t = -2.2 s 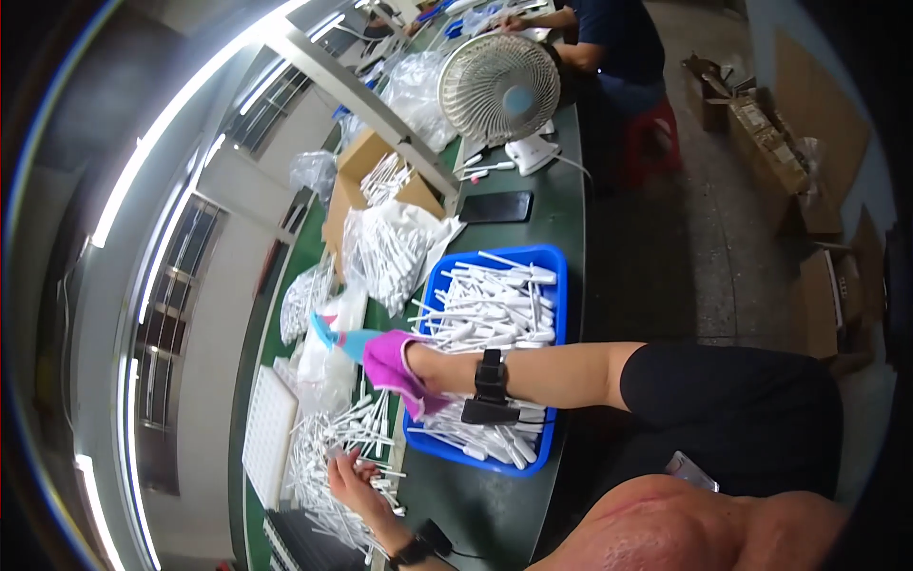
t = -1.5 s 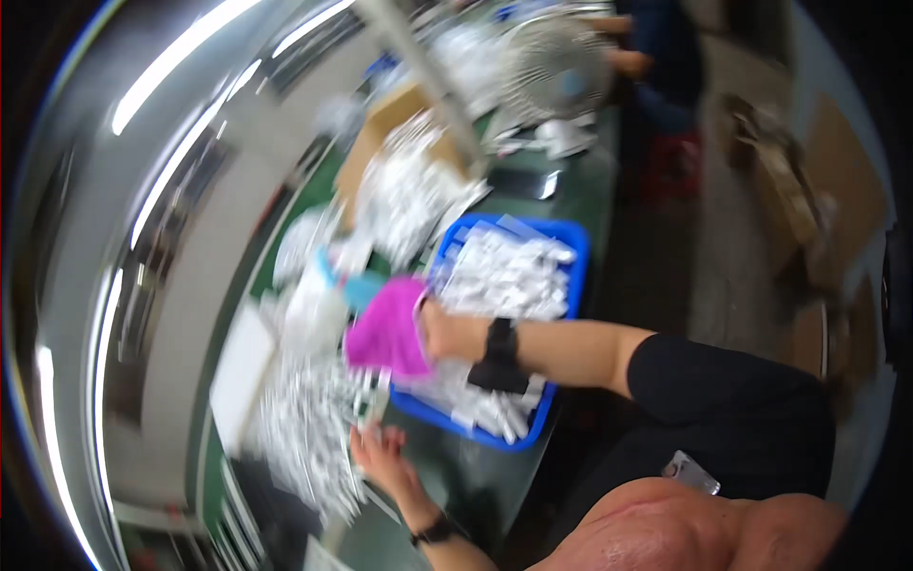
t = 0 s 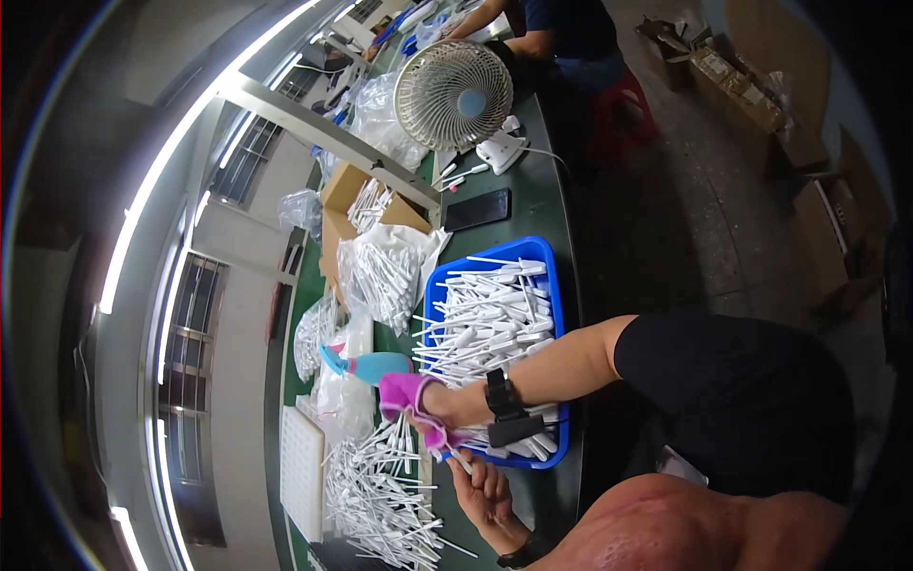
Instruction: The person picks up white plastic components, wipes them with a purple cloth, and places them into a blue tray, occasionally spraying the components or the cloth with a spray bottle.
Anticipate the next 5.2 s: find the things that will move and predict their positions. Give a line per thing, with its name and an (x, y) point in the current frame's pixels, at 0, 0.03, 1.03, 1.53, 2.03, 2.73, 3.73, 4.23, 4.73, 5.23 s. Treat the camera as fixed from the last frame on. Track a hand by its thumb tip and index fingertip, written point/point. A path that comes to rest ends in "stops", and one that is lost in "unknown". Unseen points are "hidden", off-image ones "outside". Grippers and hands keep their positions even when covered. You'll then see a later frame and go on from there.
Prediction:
purple cloth: (407, 400) (407, 390) (429, 524) (416, 504) (491, 503) (400, 469) (415, 463) (410, 476) stops
white plastic component: (456, 455) (461, 453) (408, 536) (399, 528) (426, 451) hidden hidden hidden hidden hidden
left hand: (446, 460)/(463, 459) (451, 460)/(467, 459) (387, 552)/(394, 540) (386, 544)/(390, 533) (396, 458)/(406, 453) (386, 448)/(387, 446) (416, 533)/(412, 521) stops
right hand: (399, 393)/(401, 411) (403, 394)/(406, 412) (428, 545)/(418, 537) (414, 518)/(405, 518) (482, 494)/(475, 501) (409, 478)/(394, 478) (399, 447)/(404, 461) (397, 463)/(406, 474) stops

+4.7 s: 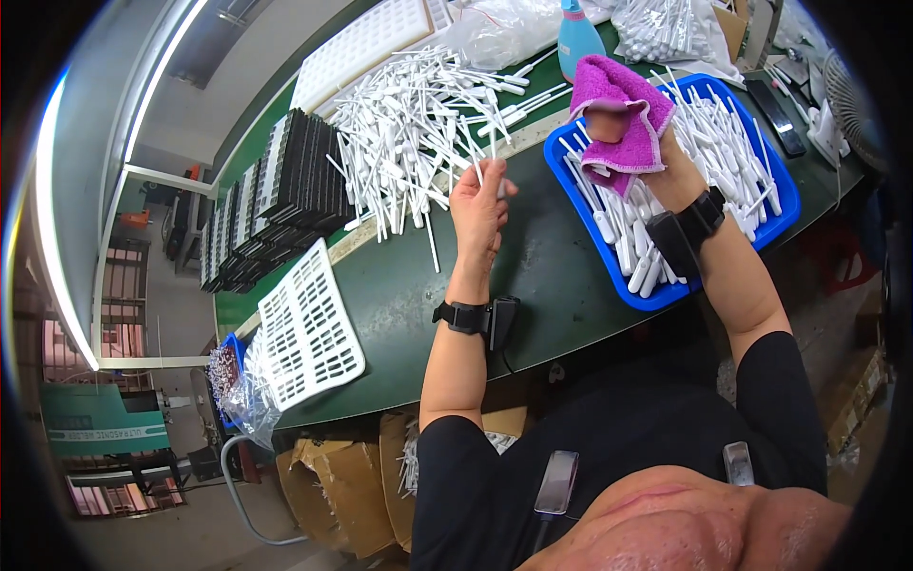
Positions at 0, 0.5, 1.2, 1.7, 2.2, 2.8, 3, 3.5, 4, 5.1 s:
purple cloth: (622, 117) (619, 115) (613, 105) (631, 93) (571, 164) (596, 124) (620, 126) (606, 202) (589, 132) (583, 137)
pair of white plastic components: (485, 160) (480, 159) (493, 149) (591, 163) (502, 150) (573, 158) (636, 71) (626, 12) (490, 162) (487, 163)
left hand: (496, 164)/(502, 160) (481, 170)/(490, 162) (503, 157)/(508, 148) (592, 173)/(603, 177) (480, 155)/(501, 151) (553, 160)/(554, 157) (574, 49)/(589, 57) (641, 31)/(640, 53) (483, 160)/(496, 143) (494, 171)/(517, 181)
right hand: (620, 86)/(617, 108) (622, 88)/(614, 108) (624, 70)/(591, 66) (631, 61)/(616, 75) (552, 171)/(534, 148) (581, 96)/(561, 95) (591, 108)/(583, 122) (582, 210)/(588, 222) (574, 95)/(564, 116) (574, 100)/(564, 120)

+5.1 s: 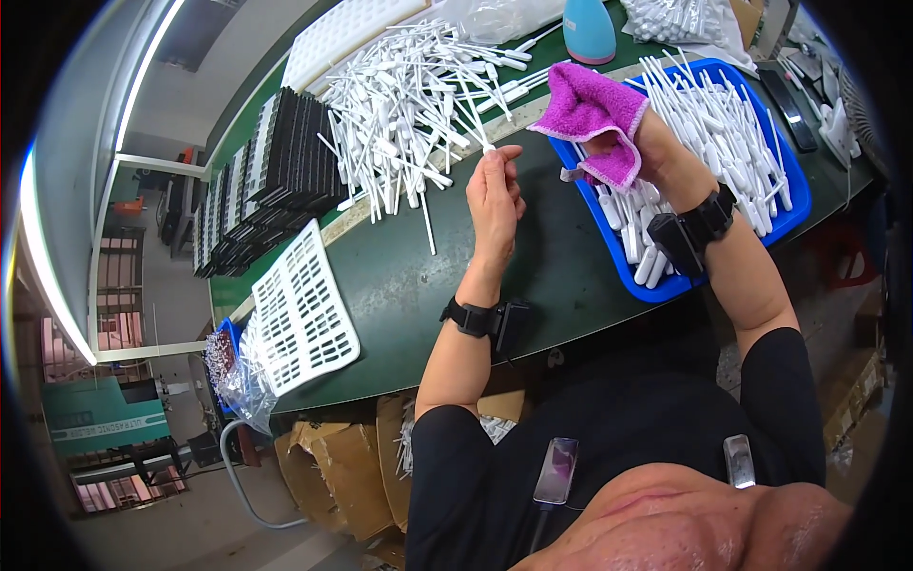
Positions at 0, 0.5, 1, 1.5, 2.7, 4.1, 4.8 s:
purple cloth: (592, 117) (596, 113) (593, 105) (585, 124) (579, 198) (605, 101) (554, 128)
pair of white plastic components: (485, 143) (488, 148) (602, 173) hidden hidden hidden hidden
left hand: (493, 151)/(518, 162) (483, 154)/(513, 173) (602, 171)/(608, 204) (555, 167)/(566, 190) (689, 33)/(683, 59) (477, 141)/(498, 142) (559, 155)/(574, 161)
right hand: (584, 77)/(572, 98) (586, 74)/(561, 89) (588, 78)/(570, 102) (548, 121)/(543, 126) (547, 221)/(550, 222) (604, 58)/(585, 82) (561, 104)/(548, 123)

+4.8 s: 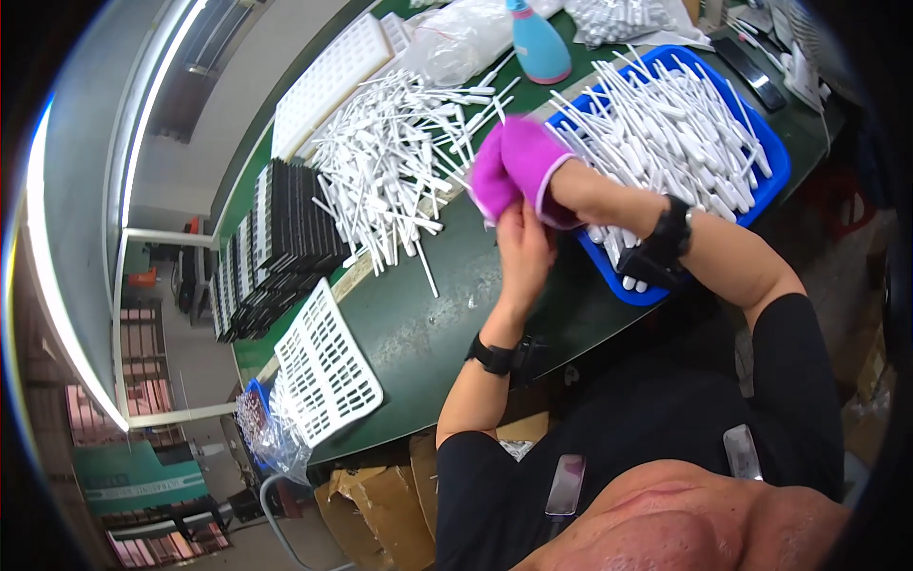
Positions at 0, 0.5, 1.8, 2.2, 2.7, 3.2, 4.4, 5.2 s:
purple cloth: (514, 168) (524, 158) (577, 189) (565, 154) (549, 175) (548, 186) (568, 110) (544, 186)
left hand: (522, 193)/(539, 195) (541, 190)/(557, 198) (655, 61)/(646, 83) outside unknown
right hand: (515, 144)/(507, 165) (512, 129)/(496, 133) (539, 143)/(541, 163) (532, 134)/(535, 165) (510, 158)/(516, 183) (508, 159)/(512, 184) (553, 71)/(542, 93) (514, 165)/(501, 176)

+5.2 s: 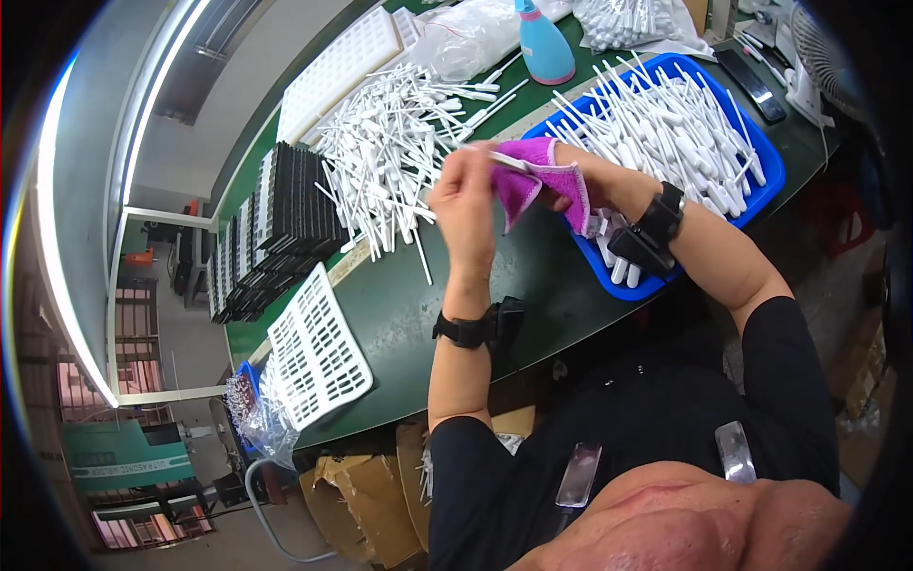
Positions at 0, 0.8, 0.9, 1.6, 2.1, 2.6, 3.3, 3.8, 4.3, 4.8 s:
purple cloth: (539, 177) (550, 125) (550, 125) (558, 127) (531, 144) (527, 179) (587, 179) (577, 110) (558, 124) (553, 125)
white plastic component: (499, 158) (472, 164) (472, 163) hidden hidden (469, 153) hidden hidden hidden hidden
white plastic component: hidden hidden hidden hidden hidden hidden hidden (490, 114) (461, 140) (447, 177)
left hand: (476, 152)/(477, 138) (472, 169)/(477, 150) (473, 169)/(478, 150) (575, 180)/(581, 183) (537, 163)/(545, 162) (435, 142)/(451, 138) (608, 80)/(614, 88) (481, 123)/(472, 122) (460, 164)/(474, 159) (446, 188)/(461, 181)
right hand: (512, 155)/(499, 166) (562, 79)/(529, 84) (562, 79)/(529, 85) (555, 102)/(548, 120) (528, 134)/(530, 156) (527, 194)/(500, 176) (601, 142)/(566, 138) (583, 70)/(554, 83) (549, 87)/(524, 94) (548, 86)/(525, 79)

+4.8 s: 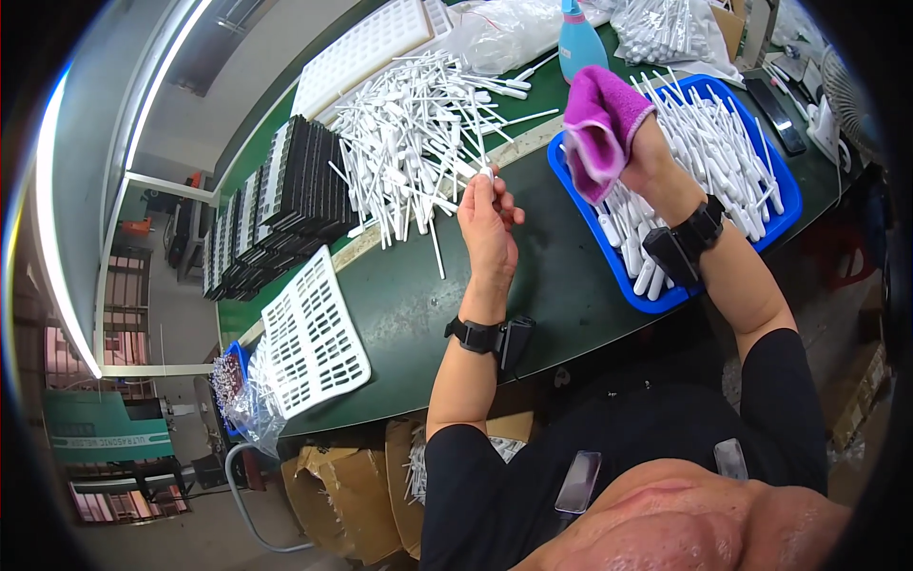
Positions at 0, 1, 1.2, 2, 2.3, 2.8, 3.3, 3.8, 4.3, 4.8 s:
purple cloth: (601, 126) (581, 143) (554, 180) (626, 208) (632, 175) (624, 105) (662, 99) (613, 113) (593, 126) (610, 120)
white plastic component: hidden hidden hidden hidden hidden hidden (548, 139) (500, 170) (602, 192) (640, 193)
left hand: (484, 177)/(499, 172) (525, 161)/(541, 180) (502, 155)/(531, 160) (652, 67)/(661, 79) (626, 66)/(618, 67) (497, 118)/(495, 119) (555, 149)/(558, 143) (501, 188)/(512, 175) (618, 198)/(626, 213) (647, 203)/(651, 209)
right hand: (601, 86)/(576, 76) (573, 143)/(555, 149) (557, 198)/(534, 186) (628, 214)/(606, 202) (631, 142)/(590, 141) (634, 64)/(615, 84) (663, 61)/(652, 77) (618, 77)/(582, 79) (589, 103)/(576, 121) (597, 79)/(580, 100)

